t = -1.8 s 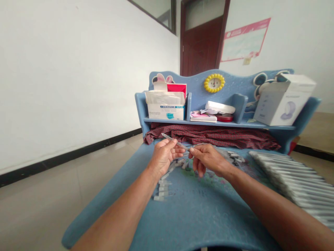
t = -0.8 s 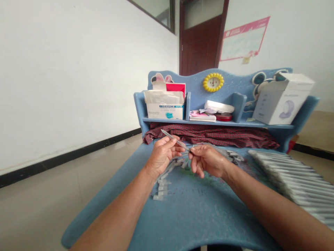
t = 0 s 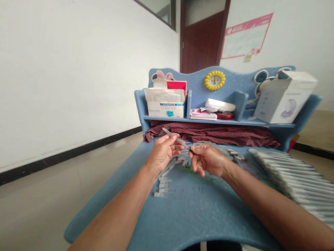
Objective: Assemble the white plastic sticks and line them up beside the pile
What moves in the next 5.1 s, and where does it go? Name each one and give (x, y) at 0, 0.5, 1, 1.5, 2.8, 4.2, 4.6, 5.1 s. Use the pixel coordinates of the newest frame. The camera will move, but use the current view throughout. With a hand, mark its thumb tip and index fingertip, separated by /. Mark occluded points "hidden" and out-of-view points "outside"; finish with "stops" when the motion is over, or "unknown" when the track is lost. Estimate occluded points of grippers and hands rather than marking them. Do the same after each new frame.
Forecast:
translucent white pen with black end: (176, 139) (177, 142) (179, 147) (178, 149) (179, 155) (183, 158) (186, 157) (186, 159)
clear plastic pen cap: hidden hidden hidden hidden hidden (204, 139) (200, 141) (198, 144)
left hand: (177, 137)/(179, 136) (179, 137)/(179, 141) (184, 142)/(184, 146) (184, 144)/(183, 148) (185, 151)/(183, 158) (191, 153)/(189, 161) (193, 154)/(191, 163) (193, 155)/(190, 166)
right hand: (190, 148)/(190, 158) (208, 159)/(206, 160) (207, 161)/(204, 158) (202, 159)/(201, 158) (201, 157)/(202, 157) (204, 139)/(203, 139) (203, 141)/(202, 140) (202, 145)/(201, 144)

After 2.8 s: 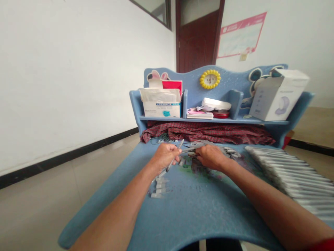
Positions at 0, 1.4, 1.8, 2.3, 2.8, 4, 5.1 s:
translucent white pen with black end: (175, 155) (180, 158) (183, 157) (183, 159) (184, 158) (181, 157) (183, 153)
clear plastic pen cap: hidden (200, 138) (196, 141) (195, 143) (195, 149) (192, 148) (194, 140)
left hand: (182, 151)/(180, 158) (187, 153)/(186, 161) (189, 154)/(188, 163) (190, 155)/(187, 166) (191, 158)/(187, 167) (189, 155)/(186, 163) (189, 150)/(187, 156)
right hand: (198, 157)/(199, 157) (200, 138)/(200, 139) (199, 141)/(199, 140) (198, 145)/(197, 143) (197, 144)/(200, 149) (195, 143)/(198, 149) (189, 144)/(191, 150)

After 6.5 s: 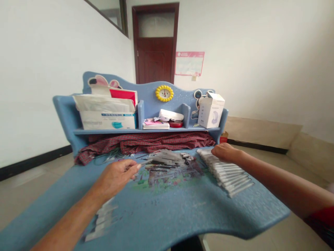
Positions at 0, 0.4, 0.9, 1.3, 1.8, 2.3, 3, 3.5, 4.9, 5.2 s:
translucent white pen barrel: hidden hidden hidden hidden hidden (121, 183) (114, 195) (132, 179) (111, 167) (107, 167)
thin pen refill: hidden hidden hidden hidden hidden hidden (148, 166) (146, 148) hidden hidden
left hand: (141, 167)/(139, 172) (127, 168)/(127, 173) (113, 191)/(116, 193) (114, 193)/(118, 193) (124, 181)/(123, 186) (130, 178)/(131, 182) (129, 187)/(130, 190) (138, 173)/(139, 172) (115, 157)/(115, 159) (113, 157)/(112, 159)
right hand: (219, 153)/(216, 156) (198, 162)/(198, 164) (155, 178)/(155, 178) (163, 173)/(162, 174) (162, 165)/(163, 168) (162, 163)/(163, 165) (161, 167)/(159, 170) (154, 155)/(154, 155) (149, 171)/(150, 173) (132, 164)/(132, 165)

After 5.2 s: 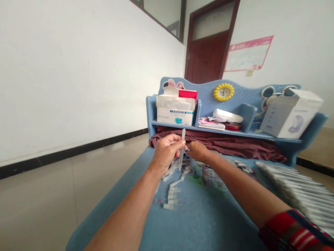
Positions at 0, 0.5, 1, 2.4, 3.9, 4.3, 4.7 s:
translucent white pen barrel: (182, 149) (181, 152) (198, 171) (199, 176) (198, 176) (199, 173) (201, 173)
small black pen plug: hidden hidden (217, 158) (216, 165) hidden hidden hidden
left hand: (187, 142)/(185, 144) (187, 145)/(186, 147) (209, 167)/(206, 168) (210, 175)/(209, 177) (206, 177)/(204, 180) (206, 174)/(202, 177) (210, 175)/(203, 180)
right hand: (188, 152)/(187, 153) (187, 152)/(186, 155) (220, 159)/(215, 158) (218, 166)/(218, 170) (216, 168)/(220, 175) (215, 163)/(223, 175) (217, 161)/(223, 172)

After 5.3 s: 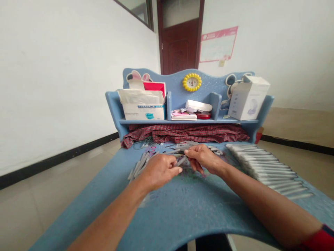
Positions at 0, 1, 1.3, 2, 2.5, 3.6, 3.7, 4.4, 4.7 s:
translucent white pen barrel: (171, 168) (173, 166) (173, 168) (174, 165) (174, 166) (172, 173) (172, 174) (157, 169) (149, 153)
left hand: (179, 169)/(172, 174) (179, 167)/(173, 172) (179, 168)/(174, 173) (181, 165)/(175, 172) (181, 166)/(175, 173) (181, 173)/(176, 179) (181, 173)/(176, 180) (167, 162)/(166, 170) (155, 145)/(155, 152)
right hand: (183, 153)/(191, 162) (189, 147)/(191, 157) (187, 153)/(192, 161) (189, 145)/(189, 158) (188, 147)/(188, 161) (186, 157)/(195, 169) (186, 158)/(195, 169) (186, 156)/(187, 155) (170, 150)/(170, 152)

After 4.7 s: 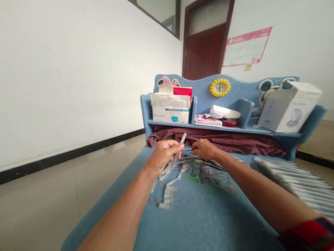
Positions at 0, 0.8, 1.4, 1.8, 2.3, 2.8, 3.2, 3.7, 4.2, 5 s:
translucent white pen barrel: (177, 153) (174, 153) (184, 166) (191, 171) (192, 172) (192, 170) (193, 169) (193, 170) (193, 171) (192, 165)
small black pen plug: hidden hidden (202, 153) (208, 158) (208, 160) (209, 158) hidden hidden hidden hidden
left hand: (185, 146)/(183, 153) (181, 146)/(179, 155) (193, 163)/(188, 171) (200, 171)/(193, 177) (200, 172)/(194, 180) (201, 170)/(195, 176) (201, 171)/(196, 176) (202, 171)/(196, 177) (202, 172)/(197, 177) (200, 167)/(193, 170)
right hand: (193, 153)/(193, 155) (187, 157)/(184, 158) (203, 158)/(204, 155) (209, 164)/(209, 161) (211, 165)/(210, 163) (209, 155)/(212, 163) (209, 156)/(213, 164) (209, 157)/(214, 167) (209, 160)/(212, 166) (207, 148)/(213, 161)

